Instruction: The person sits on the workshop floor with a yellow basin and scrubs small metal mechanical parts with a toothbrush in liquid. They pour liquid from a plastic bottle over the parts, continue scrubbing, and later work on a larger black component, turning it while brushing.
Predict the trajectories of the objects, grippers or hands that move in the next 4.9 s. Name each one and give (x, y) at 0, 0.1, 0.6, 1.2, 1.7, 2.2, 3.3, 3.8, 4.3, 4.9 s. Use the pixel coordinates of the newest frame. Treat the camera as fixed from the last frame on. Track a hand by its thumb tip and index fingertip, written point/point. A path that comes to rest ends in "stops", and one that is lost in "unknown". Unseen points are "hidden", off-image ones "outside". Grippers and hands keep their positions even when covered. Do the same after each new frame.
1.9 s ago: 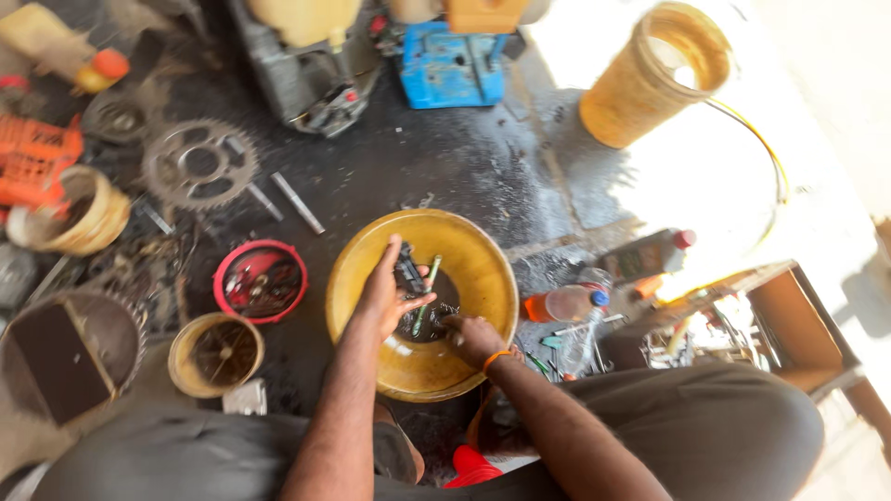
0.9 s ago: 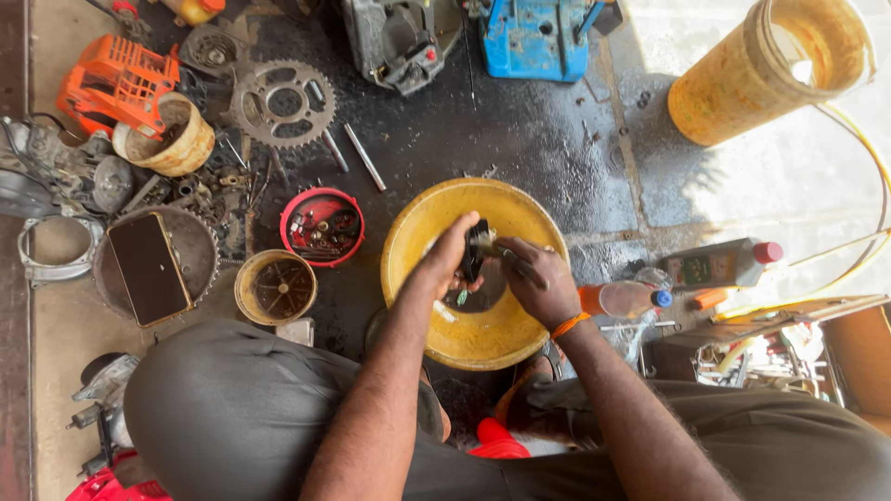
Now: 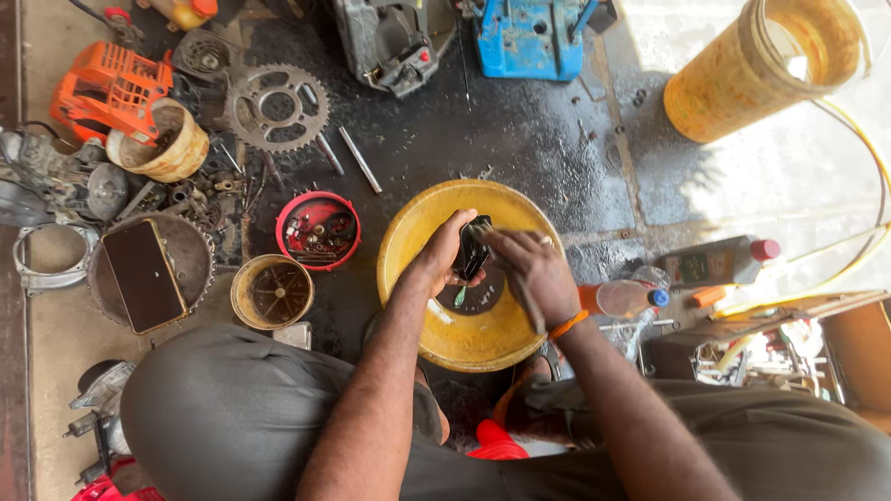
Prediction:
black mechanical component: (472, 248) (474, 241) (478, 237) (475, 227) (482, 232) (479, 229) (478, 261) (474, 250) (484, 252) (483, 256)
paintbrush with dark handle: (515, 283) (494, 270) (522, 268) (525, 261) (505, 285) (489, 260) (513, 277) (533, 261) (506, 272) (503, 256)
left hand: (472, 216)/(488, 244) (475, 206)/(487, 221) (467, 211)/(472, 223) (474, 211)/(481, 211) (480, 200)/(493, 212) (474, 203)/(486, 205) (462, 207)/(500, 244) (465, 209)/(468, 227) (481, 213)/(497, 241) (493, 219)/(498, 218)
right hand: (492, 256)/(485, 234) (488, 270)/(483, 248) (486, 270)/(476, 252) (477, 265)/(473, 249) (492, 264)/(487, 235) (480, 264)/(479, 240) (491, 260)/(484, 230) (482, 256)/(478, 239) (504, 258)/(497, 241) (493, 264)/(489, 247)

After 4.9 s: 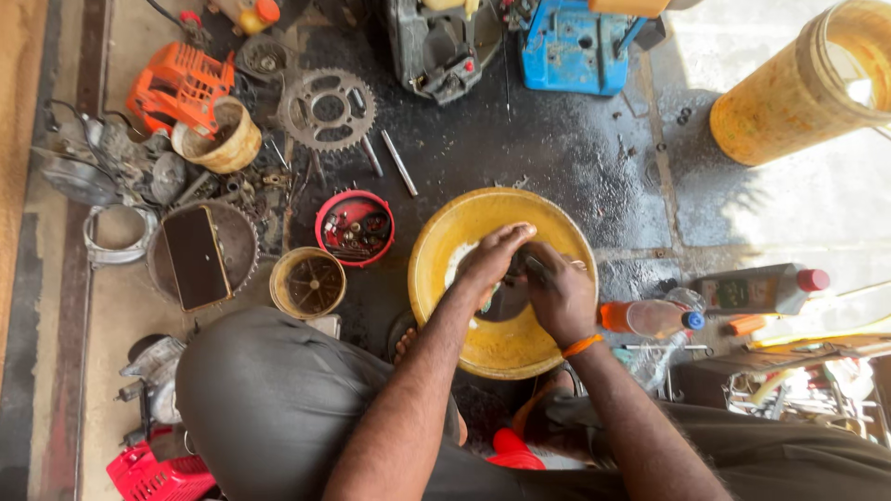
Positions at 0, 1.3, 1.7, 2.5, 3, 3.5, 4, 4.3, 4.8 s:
black mechanical component: (512, 264) (495, 244) (499, 238) (501, 239) (503, 242) (492, 232) (503, 238) (499, 240) (497, 242)
paintbrush with dark handle: (533, 266) (597, 247) (526, 266) (525, 272) (529, 258) (528, 274) (507, 305) (511, 289) (531, 281)
left hand: (526, 228)/(530, 228) (492, 217)/(496, 219) (483, 200)/(505, 200) (498, 217)/(508, 209) (492, 211)/(506, 203) (475, 205)/(496, 206) (482, 209)/(522, 224) (481, 217)/(502, 220) (484, 218)/(510, 237)
right hand: (522, 272)/(520, 255) (571, 242)/(566, 238) (516, 260)/(513, 239) (513, 264)/(507, 249) (520, 273)/(509, 255) (518, 274)/(504, 254) (512, 279)/(504, 254) (511, 284)/(507, 256) (521, 282)/(506, 260)

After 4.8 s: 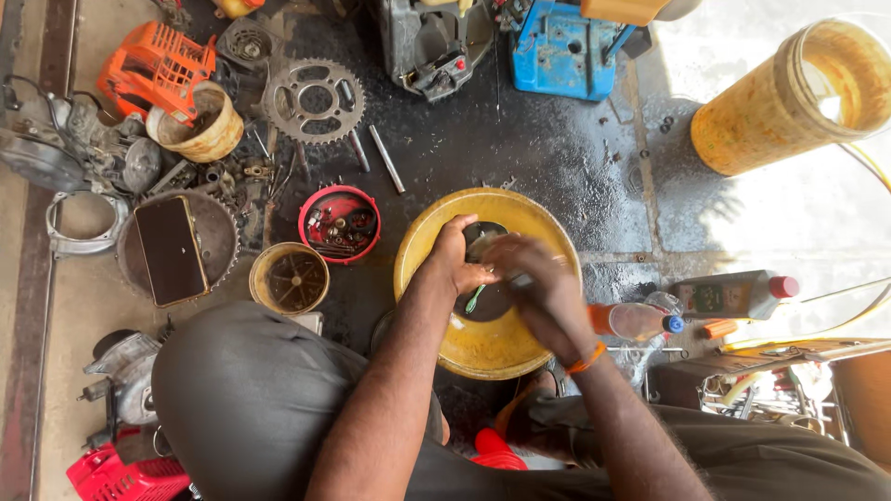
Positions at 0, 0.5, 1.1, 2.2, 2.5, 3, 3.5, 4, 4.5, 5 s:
black mechanical component: (483, 242) (480, 252) (482, 243) (490, 263) (488, 261) (479, 250) (491, 254) (484, 245) (479, 251) (485, 231)
paintbrush with dark handle: (519, 283) (521, 268) (527, 282) (534, 273) (526, 279) (513, 287) (533, 276) (513, 282) (503, 282) (529, 281)
left hand: (470, 218)/(496, 238) (474, 220)/(484, 227) (465, 209)/(485, 219) (496, 226)/(504, 243) (490, 223)/(508, 235) (481, 219)/(493, 224) (492, 225)/(506, 231) (492, 228)/(501, 217) (486, 228)/(501, 234) (505, 243)/(502, 218)
right hand: (508, 283)/(495, 260) (514, 279)/(504, 253) (520, 282)/(520, 277) (508, 264)/(500, 243) (507, 276)/(495, 249) (500, 286)/(484, 267) (514, 268)/(512, 252) (503, 276)/(496, 257) (497, 274)/(491, 259) (512, 274)/(514, 272)

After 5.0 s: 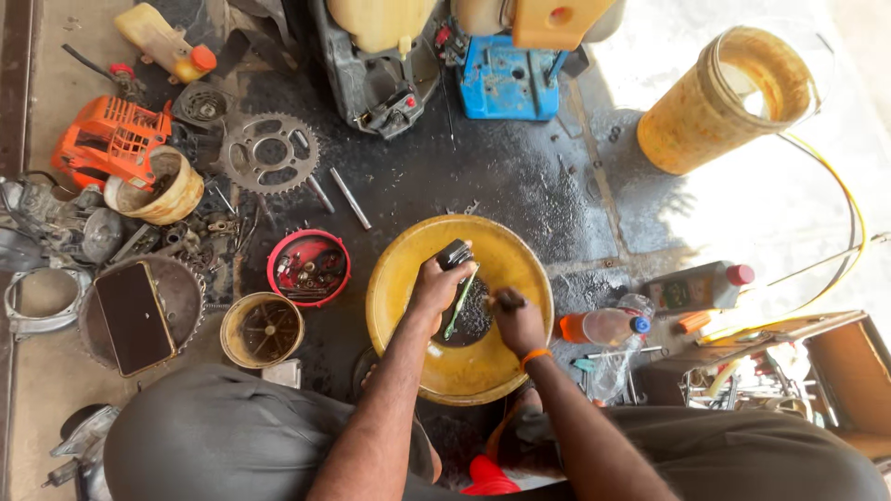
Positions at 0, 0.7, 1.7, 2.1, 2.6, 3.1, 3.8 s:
black mechanical component: (454, 256) (455, 267) (439, 289) (442, 298) (446, 319) (436, 287) (449, 261)
paintbrush with dark handle: (505, 299) (531, 268) (543, 284) (499, 315) (492, 326) (503, 291) (498, 292)
left hand: (475, 266)/(469, 242) (467, 285)/(463, 259) (438, 286)/(425, 276) (436, 304)/(421, 278) (425, 302)/(416, 290) (423, 273)/(430, 261) (441, 232)/(471, 239)
right hand: (488, 295)/(489, 292) (499, 270)/(499, 258) (522, 284)/(523, 275) (490, 313)/(493, 305) (482, 320)/(484, 312) (490, 287)/(483, 283) (468, 290)/(464, 267)

